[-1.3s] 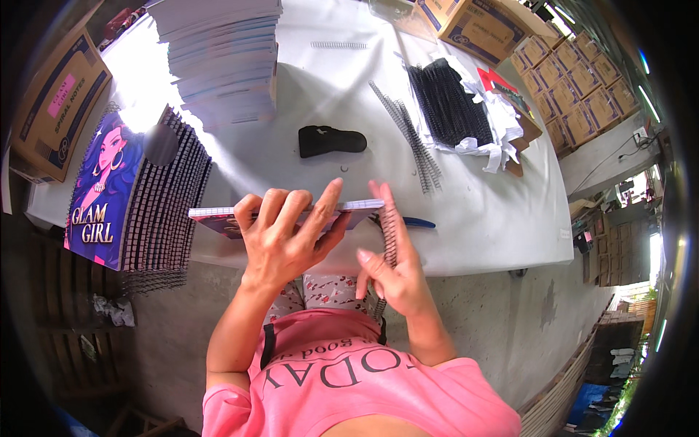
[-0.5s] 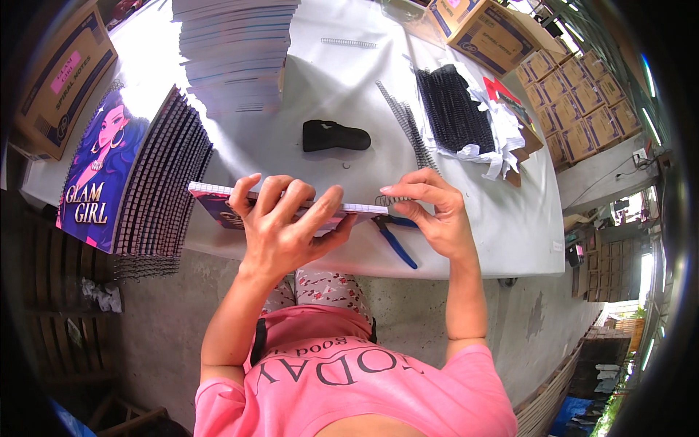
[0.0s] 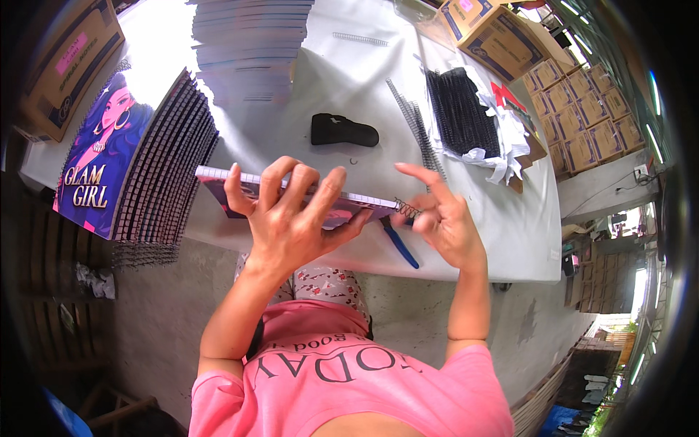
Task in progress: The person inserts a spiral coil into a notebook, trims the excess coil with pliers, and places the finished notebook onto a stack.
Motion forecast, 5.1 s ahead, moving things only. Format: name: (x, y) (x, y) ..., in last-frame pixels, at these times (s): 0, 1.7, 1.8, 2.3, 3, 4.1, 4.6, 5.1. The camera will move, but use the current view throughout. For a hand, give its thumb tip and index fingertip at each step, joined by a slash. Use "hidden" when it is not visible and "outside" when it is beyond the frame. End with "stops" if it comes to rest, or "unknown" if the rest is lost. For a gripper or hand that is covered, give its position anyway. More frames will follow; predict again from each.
purple Glam Girl notebook: (297, 201) (290, 204) (290, 203) (285, 202) (319, 211) (293, 188) (293, 150) (302, 146)
black spiral coil: (413, 212) (423, 233) (385, 214) (408, 225) (353, 199) (300, 153) (306, 125) (315, 125)
black rubber sole piece: (344, 131) (353, 194) (413, 228) (362, 200) (333, 169) (350, 128) stops
blue-handled pliers: (398, 236) (398, 236) (398, 236) (398, 236) (398, 236) (398, 236) (340, 221) (293, 245)
left hand: (357, 206)/(336, 185) (373, 227)/(328, 169) (373, 224)/(329, 167) (328, 212)/(275, 182) (311, 200)/(241, 148) (246, 172)/(239, 166) (267, 188)/(246, 159) (266, 193)/(256, 168)
right hand: (403, 217)/(398, 193) (380, 187)/(378, 191) (389, 206)/(389, 210) (355, 184)/(342, 188) (324, 175)/(302, 162) (397, 212)/(407, 177) (333, 236)/(339, 192) (303, 245)/(282, 221)

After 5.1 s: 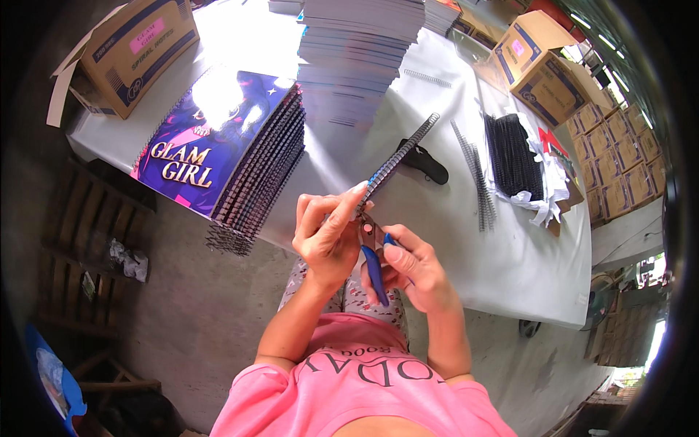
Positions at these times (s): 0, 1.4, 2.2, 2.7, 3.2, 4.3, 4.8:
purple Glam Girl notebook: (391, 173) (220, 154) (215, 137) (222, 130) stops
purple Glam Girl notebook: hidden outside outside outside outside (398, 220) (398, 218)
black spiral coil: (400, 156) (270, 191) (259, 163) (254, 149) stops
blue-handled pliers: (377, 253) hidden (458, 247) stops
left hand: (354, 207)/(360, 183) (114, 178)/(147, 138) (126, 167)/(150, 151) (272, 6)/outside (300, 36)/outside (391, 214)/(344, 154) (429, 235)/(432, 219)
right hand: (388, 254)/(367, 234) (142, 158)/(105, 141) (284, 50)/(271, 76) outside (414, 1)/(421, 6) (415, 238)/(425, 221) (435, 262)/(427, 226)

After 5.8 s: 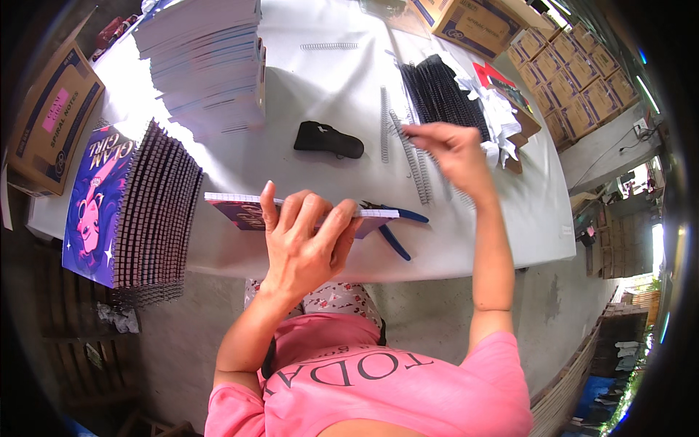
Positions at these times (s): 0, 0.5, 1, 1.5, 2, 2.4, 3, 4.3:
black spiral coil: (421, 153) (437, 193) (419, 226) (423, 241) (427, 258) (424, 263) (415, 231) (428, 254)
black rubber sole piece: (328, 141) (328, 141) (328, 141) (328, 141) (327, 137) (441, 255) (407, 187) (418, 225)
left hand: (350, 220)/(351, 206) (361, 223)/(353, 204) (362, 226)/(358, 201) (355, 221)/(341, 195) (347, 239)/(337, 229) (374, 239)/(327, 233) (374, 223)/(328, 211) (344, 236)/(295, 216)
right hand: (419, 141)/(407, 126) (422, 192)/(418, 162) (413, 229)/(409, 196) (405, 233)/(397, 220) (348, 142)/(344, 128) (428, 248)/(427, 248) (399, 183)/(388, 183) (417, 226)/(392, 211)

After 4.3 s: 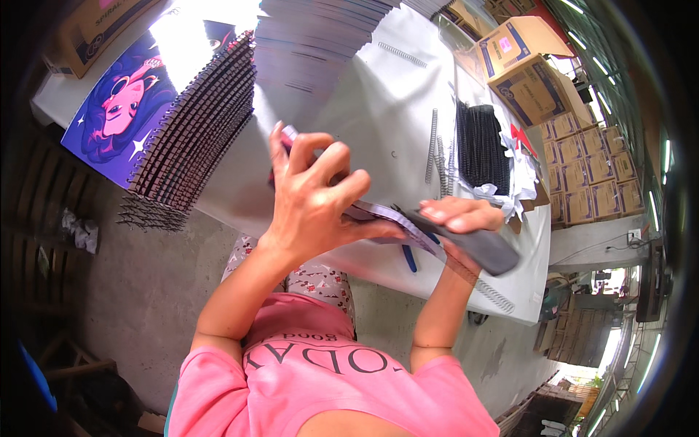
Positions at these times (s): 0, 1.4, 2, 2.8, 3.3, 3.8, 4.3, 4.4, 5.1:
purple Glam Girl notebook: (349, 208) (371, 216) (370, 219) (368, 162) (373, 158) (366, 170) (312, 158) (237, 81) (150, 92)
black spiral coil: (459, 268) (412, 232) (390, 208) (381, 149) (389, 145) (384, 124) (268, 47) outside (112, 57)
black rubber sole piece: (470, 240) (438, 228) (396, 158) (373, 153) stops
blue-handled pliers: (410, 255) (410, 255) (410, 255) (415, 228) (380, 232) (400, 240) (418, 246) stops
left hand: (386, 230)/(352, 194) (371, 211)/(337, 166) (361, 212)/(307, 144) (335, 178)/(337, 151) (326, 187)/(346, 157) (287, 145)/(263, 102) unknown
right hand: (463, 242)/(447, 222) (409, 205)/(409, 194) (384, 167)/(367, 149) (402, 243)/(418, 218) (354, 251)/(363, 210) (382, 252)/(400, 222) (445, 137)/(471, 87) (371, 2)/outside (235, 30)/(243, 22)

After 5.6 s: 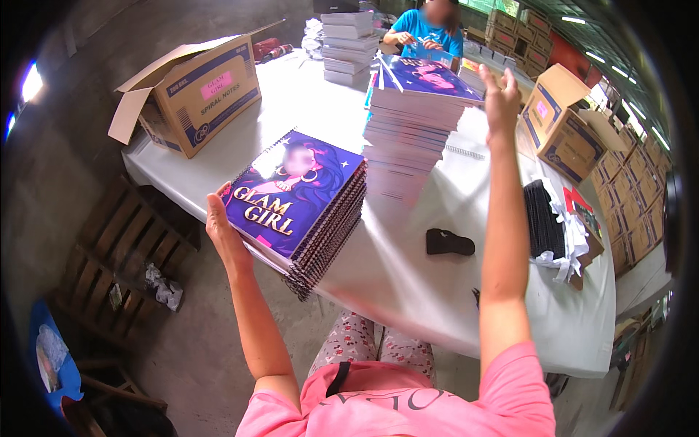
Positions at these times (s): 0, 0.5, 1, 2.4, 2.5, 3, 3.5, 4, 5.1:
purple Glam Girl notebook: (428, 79) (475, 77) (447, 268) (436, 282) stops
black spiral coil: hidden hidden (500, 228) (496, 291) (496, 292) (500, 296) (494, 295) (500, 303) (495, 301)
left hand: (210, 193)/(230, 186) (193, 215)/(167, 201) (450, 280)/(455, 271) (466, 302)/(459, 280) (467, 302)/(459, 280) (471, 304)/(454, 289) (477, 303)/(456, 292) (481, 300)/(454, 289) (473, 301)/(449, 290)
right hand: (475, 67)/(500, 63) (505, 81)/(508, 72) (471, 294)/(468, 274) (489, 302)/(485, 289) (490, 301)/(486, 288) (493, 305)/(494, 290) (494, 306)/(490, 293) (495, 310)/(493, 294) (480, 310)/(489, 298)

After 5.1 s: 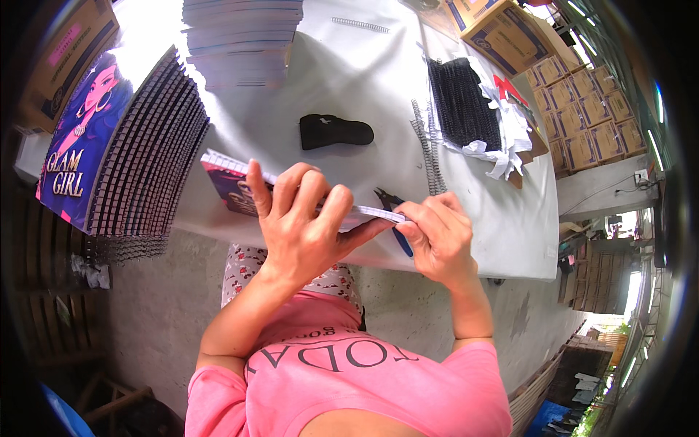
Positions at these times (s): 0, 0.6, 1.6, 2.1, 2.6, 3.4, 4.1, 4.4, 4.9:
purple Glam Girl notebook: (304, 199) (296, 199) (293, 199) (288, 197) (294, 205) (316, 212) (321, 213) (323, 211) (326, 211)
black spiral coil: (410, 221) (435, 254) (419, 249) (419, 253) (405, 232) (352, 210) (360, 210) (351, 199) (351, 188)
black rubber sole piece: (335, 131) (335, 131) (418, 204) (426, 203) (402, 209) (347, 168) (302, 165) (339, 156) (370, 140)
left hand: (378, 215)/(335, 204) (359, 222)/(339, 207) (374, 228)/(338, 185) (380, 233)/(340, 164) (339, 207)/(283, 176) (325, 204)/(265, 166) (319, 200)/(246, 144) (317, 208)/(245, 147) (268, 160)/(267, 146)
right hand: (389, 229)/(402, 210) (398, 187)/(384, 156) (427, 209)/(423, 211) (397, 208)/(389, 202) (375, 203)/(366, 190) (346, 167)/(337, 158) (329, 160)/(301, 149) (311, 168)/(285, 158) (395, 160)/(388, 128)

